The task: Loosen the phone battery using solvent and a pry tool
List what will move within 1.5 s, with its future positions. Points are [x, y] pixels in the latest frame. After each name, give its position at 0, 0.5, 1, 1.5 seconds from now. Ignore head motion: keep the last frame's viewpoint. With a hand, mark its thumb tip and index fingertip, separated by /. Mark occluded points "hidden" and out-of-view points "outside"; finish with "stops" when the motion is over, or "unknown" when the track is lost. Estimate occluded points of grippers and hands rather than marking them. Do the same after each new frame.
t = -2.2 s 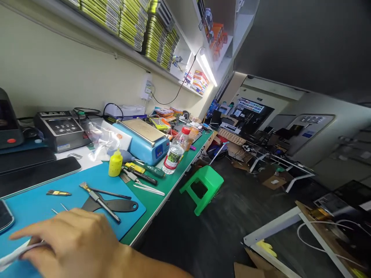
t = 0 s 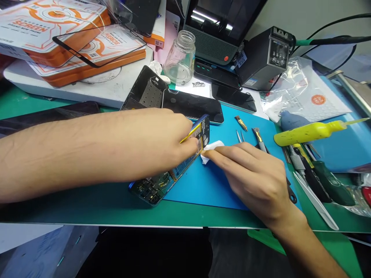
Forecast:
left hand: [176, 142]/[174, 151] [172, 143]/[170, 151] [181, 137]/[169, 147] [170, 145]/[168, 146]
right hand: [219, 160]/[205, 155] [215, 164]/[201, 159] [214, 151]/[211, 151] [218, 164]/[205, 157]

